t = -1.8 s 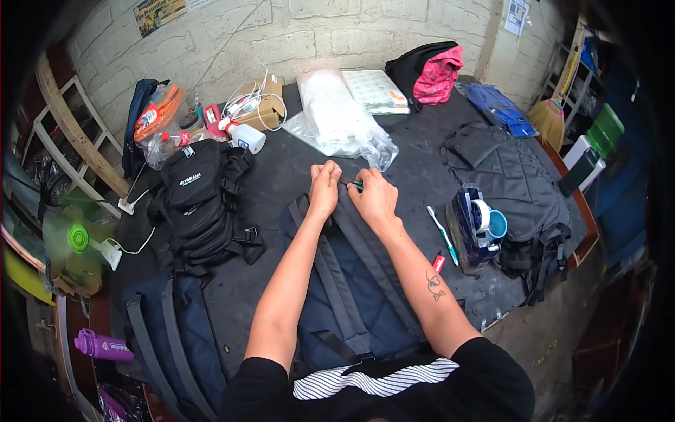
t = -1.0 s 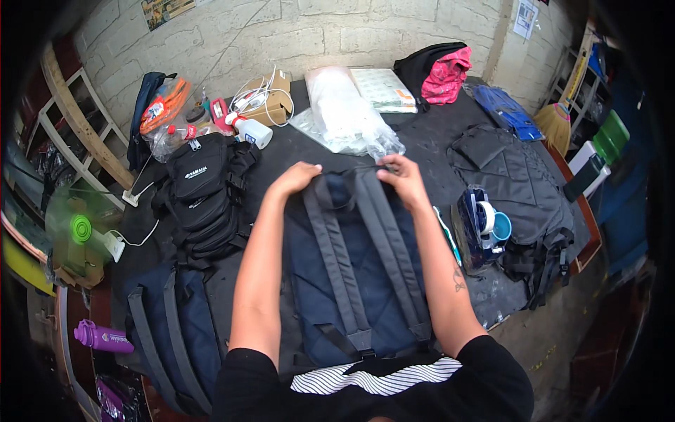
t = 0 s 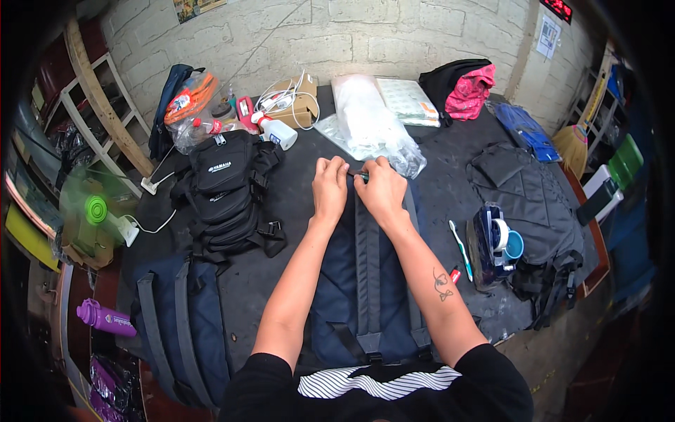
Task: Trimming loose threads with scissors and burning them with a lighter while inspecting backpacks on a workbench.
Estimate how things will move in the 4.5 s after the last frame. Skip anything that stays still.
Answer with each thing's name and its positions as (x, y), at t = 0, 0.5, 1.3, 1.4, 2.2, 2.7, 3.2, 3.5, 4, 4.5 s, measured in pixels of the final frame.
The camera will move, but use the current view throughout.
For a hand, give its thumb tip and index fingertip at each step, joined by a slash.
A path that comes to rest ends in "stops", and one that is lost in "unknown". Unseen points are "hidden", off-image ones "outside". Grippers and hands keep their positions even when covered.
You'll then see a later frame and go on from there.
navy backpack with grey straps: (364, 272) (367, 272) (367, 276) (367, 277) (375, 262) (377, 261) (375, 264) (374, 262) (362, 233) (360, 225)
green thread snips: (361, 175) (355, 201) (344, 200) (345, 202) (341, 242) (327, 246) (352, 256) (379, 283) (382, 277) (356, 292)
left hand: (343, 165)/(341, 166) (330, 201)/(329, 199) (323, 191)/(324, 196) (322, 194)/(324, 199) (310, 241)/(311, 244) (312, 238)/(313, 241) (313, 272)/(316, 272) (324, 290)/(321, 290) (337, 275)/(338, 276) (332, 268)/(336, 271)
right hand: (359, 177)/(367, 172) (351, 202)/(358, 196) (344, 203)/(351, 198) (343, 204)/(350, 200) (340, 245)/(349, 236) (330, 251)/(335, 243) (351, 266)/(359, 253) (375, 292)/(387, 275) (383, 254)/(374, 259) (356, 284)/(349, 296)

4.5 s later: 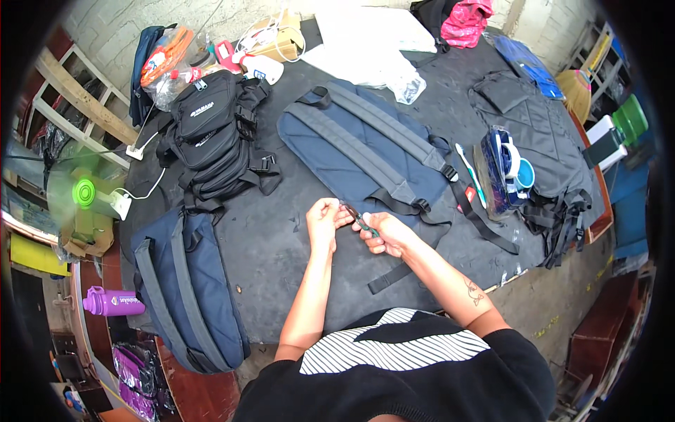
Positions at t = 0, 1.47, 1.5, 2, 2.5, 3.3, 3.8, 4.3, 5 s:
navy backpack with grey straps: (361, 150) (355, 149) (355, 149) (357, 152) (354, 145) stops
green thread snips: (363, 223) (359, 215) (360, 215) (374, 182) (359, 197) (345, 191) (383, 181) (363, 204) (360, 203)
left hand: (335, 199)/(339, 202) (330, 203)/(336, 207) (328, 202)/(334, 206) (340, 202)/(337, 203) (330, 195)/(330, 193) (324, 189)/(324, 190) (335, 204)/(335, 200) (335, 213)/(338, 213) (342, 216)/(335, 218)
right hand: (362, 214)/(356, 229) (357, 205)/(357, 223) (359, 205)/(358, 223) (369, 193)/(376, 179) (360, 204)/(366, 190) (350, 193)/(353, 185) (372, 202)/(389, 176) (367, 209)/(369, 195) (368, 206)/(369, 195)

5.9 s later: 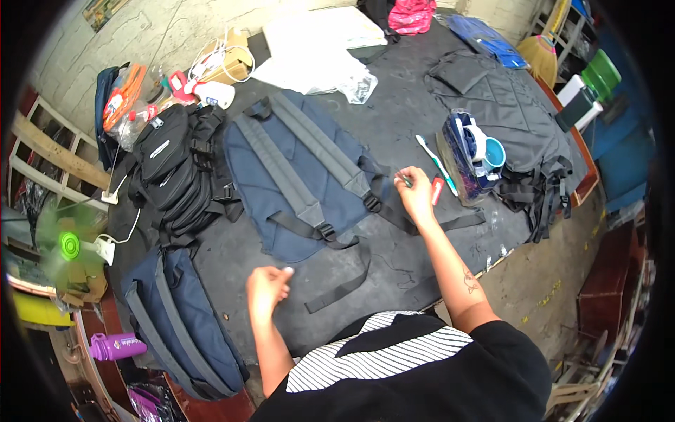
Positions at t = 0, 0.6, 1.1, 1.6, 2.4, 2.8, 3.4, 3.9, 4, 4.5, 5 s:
navy backpack with grey straps: (301, 174) (294, 177) (295, 180) (295, 180) (293, 182) (295, 181) (292, 179) (286, 175) (287, 173) stops
green thread snips: (405, 179) (395, 190) (385, 203) (404, 200) (387, 200) (391, 183) (393, 198) stops
red lighter: (437, 191) (437, 191) (437, 191) (437, 191) (437, 191) (437, 191) (393, 194) (353, 198) (360, 194) (349, 203) (350, 205)
left hand: (285, 263)/(284, 272) (352, 193)/(324, 176) (350, 199)/(352, 192) (363, 194)/(362, 194) (365, 193)/(364, 195) (338, 187)/(343, 174) (346, 179)/(346, 184) (337, 169)/(340, 175) (330, 170)/(335, 175) (324, 172)/(336, 177) (321, 174)/(333, 183)
right hand: (394, 181)/(399, 175) (377, 204)/(381, 188) (372, 221)/(376, 204) (401, 209)/(414, 195) (389, 206)/(393, 197) (390, 194)/(398, 181) (414, 187)/(429, 180) (355, 199)/(354, 190) (353, 196)/(356, 188) (337, 198)/(350, 193) (339, 201)/(351, 196)

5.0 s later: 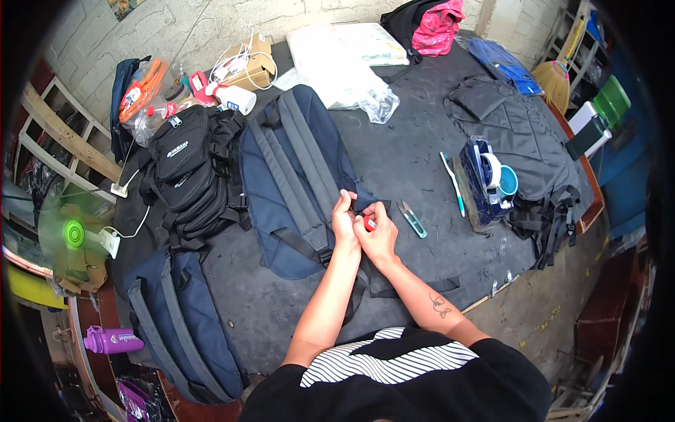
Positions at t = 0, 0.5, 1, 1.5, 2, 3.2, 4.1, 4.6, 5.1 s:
navy backpack with grey straps: (302, 183) (302, 183) (301, 182) (301, 182) (304, 184) (311, 194) stops
green thread snips: (412, 219) (412, 219) (412, 219) (412, 219) (412, 219) (400, 198) (402, 189) (390, 194) (417, 186)
red lighter: (369, 224) (369, 222) (369, 224) (369, 224) (372, 225) (438, 218) stops
left hand: (340, 190)/(351, 199) (339, 189)/(348, 197) (339, 189)/(349, 197) (339, 189)/(349, 197) (343, 189)/(352, 194) (364, 175)/(369, 172) (376, 186)/(375, 184) (369, 182)/(372, 181) (375, 188)/(366, 184)
right hand: (357, 218)/(369, 214) (357, 219)/(368, 214) (355, 219)/(367, 215) (356, 220)/(367, 215) (358, 220)/(367, 218) (397, 201)/(406, 196) (398, 192)/(404, 190) (388, 198)/(395, 194) (408, 181)/(411, 180)

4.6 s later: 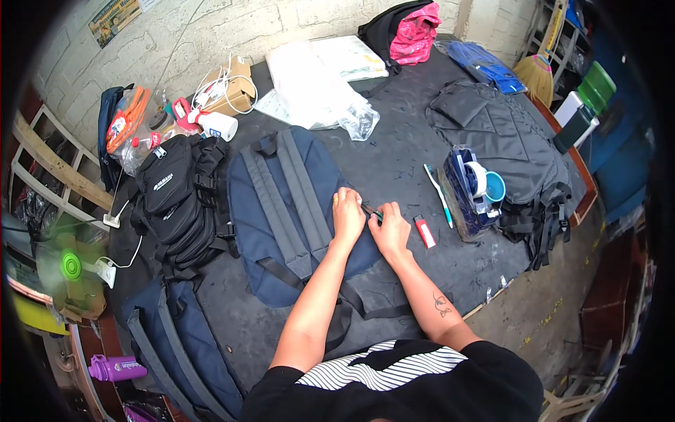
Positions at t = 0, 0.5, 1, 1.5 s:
green thread snips: (374, 214) (401, 203) (383, 214) (371, 212)
left hand: (355, 202)/(357, 200) (361, 207)/(351, 204) (356, 215)/(353, 210) (352, 215)/(351, 205)
right hand: (374, 216)/(381, 212) (393, 197)/(396, 196) (372, 214)/(374, 212) (367, 216)/(368, 208)

